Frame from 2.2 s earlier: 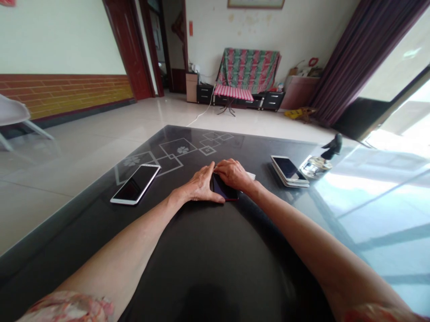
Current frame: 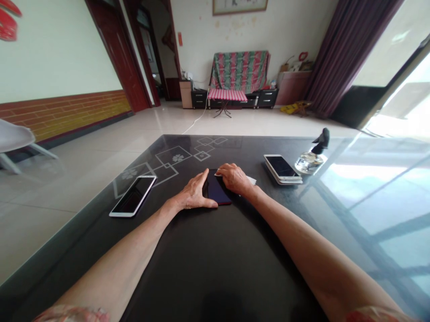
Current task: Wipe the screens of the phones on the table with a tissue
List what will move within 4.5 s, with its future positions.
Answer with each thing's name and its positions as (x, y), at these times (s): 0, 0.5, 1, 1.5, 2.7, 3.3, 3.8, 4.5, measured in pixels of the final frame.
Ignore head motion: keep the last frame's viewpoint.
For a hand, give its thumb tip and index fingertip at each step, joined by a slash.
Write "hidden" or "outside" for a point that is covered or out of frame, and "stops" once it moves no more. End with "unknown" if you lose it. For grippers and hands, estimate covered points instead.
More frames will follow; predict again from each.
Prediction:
white tissue: (250, 181) (253, 206) (254, 222) (258, 223) (261, 232) (252, 238) (251, 243) (253, 216)
right hand: (224, 175)/(216, 176) (228, 188)/(222, 192) (223, 203)/(217, 206) (229, 204)/(224, 210) (226, 208)/(232, 212) (218, 208)/(218, 212) (222, 208)/(221, 212) (228, 190)/(226, 193)

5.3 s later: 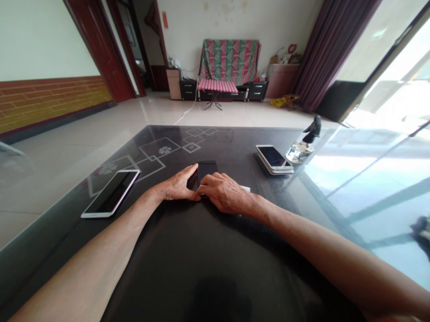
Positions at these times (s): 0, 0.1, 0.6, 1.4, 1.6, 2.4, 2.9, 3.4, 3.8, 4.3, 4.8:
dark phone with red edge: (207, 172) (206, 174) (205, 171) (207, 187) (208, 185) (210, 183) stops
white tissue: (245, 190) (248, 189) (242, 188) (238, 178) (235, 171) (233, 166) (238, 165) (243, 167) (246, 169) stops
right hand: (207, 194)/(200, 196) (211, 188)/(203, 190) (207, 192)/(198, 192) (207, 176)/(197, 176) (205, 168)/(195, 167) (204, 163)/(196, 163) (211, 160)/(203, 161) (217, 160)/(207, 159) (220, 160)/(212, 160) (222, 159)/(215, 161) (221, 160)/(215, 163)

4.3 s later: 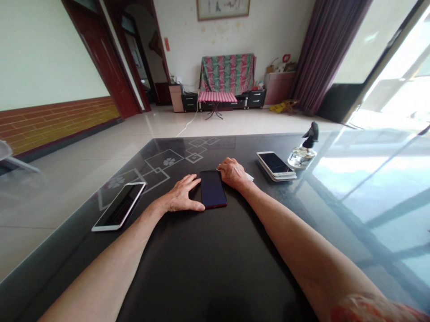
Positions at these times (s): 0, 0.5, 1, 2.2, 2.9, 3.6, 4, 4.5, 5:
white tissue: (249, 177) (249, 177) (249, 178) (256, 185) (257, 184) (257, 184) (256, 186) (256, 186) (261, 194)
right hand: (223, 168)/(217, 170) (223, 169)/(217, 172) (223, 172)/(218, 174) (227, 183)/(221, 186) (229, 185)/(221, 188) (228, 188)/(224, 190) (228, 192)/(225, 195) stops

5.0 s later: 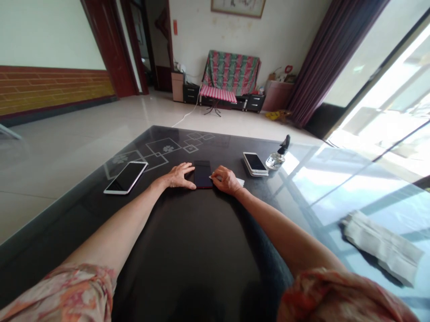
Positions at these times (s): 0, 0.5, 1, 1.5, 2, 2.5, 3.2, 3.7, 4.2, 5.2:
white tissue: (239, 182) (239, 184) (235, 183) (236, 184) (235, 184) (241, 186) (239, 185) (229, 186) (234, 184) (239, 183)
right hand: (214, 178)/(212, 179) (215, 186)/(212, 187) (210, 189)/(207, 190) (210, 189)/(209, 192) (211, 189)/(209, 192) (215, 185)/(214, 187) (211, 182)/(208, 184) (202, 187)/(195, 188) (207, 183)/(202, 183) (215, 178)/(208, 174)

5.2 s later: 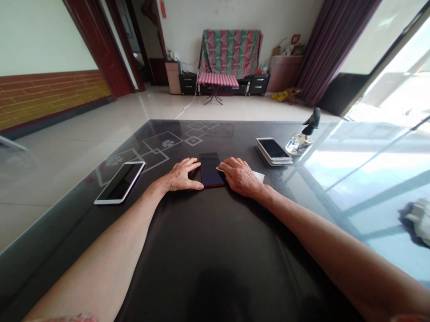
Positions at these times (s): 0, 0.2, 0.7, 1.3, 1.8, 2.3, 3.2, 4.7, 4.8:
white tissue: (258, 177) (252, 179) (252, 181) (252, 180) (256, 177) (252, 178) (214, 170) (207, 166) (208, 170)
right hand: (227, 173)/(218, 169) (222, 179)/(210, 177) (222, 178)/(210, 177) (220, 177)/(211, 174) (226, 174)/(214, 171) (222, 176)/(211, 172) (224, 177)/(210, 174) (217, 170)/(205, 172) (218, 175)/(207, 177)

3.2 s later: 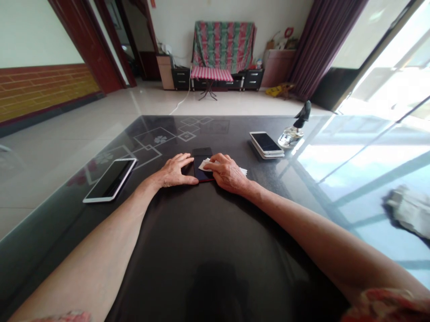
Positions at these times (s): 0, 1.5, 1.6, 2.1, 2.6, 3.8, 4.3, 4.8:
white tissue: (207, 165) (200, 162) (201, 166) (196, 153) (205, 147) (234, 153) (241, 153) (247, 155)
left hand: (198, 181)/(194, 159) (198, 182)/(194, 159) (198, 182)/(194, 160) (198, 181)/(194, 158) (197, 182)/(193, 158) (209, 180)/(205, 159) (200, 177)/(201, 160) (197, 173)/(191, 156)
right hand: (217, 172)/(203, 169) (210, 165)/(198, 168) (211, 170)/(200, 173) (203, 155)/(193, 155) (211, 149)/(203, 149) (212, 149)/(205, 150) (218, 147)/(213, 149) (223, 144)/(218, 148)

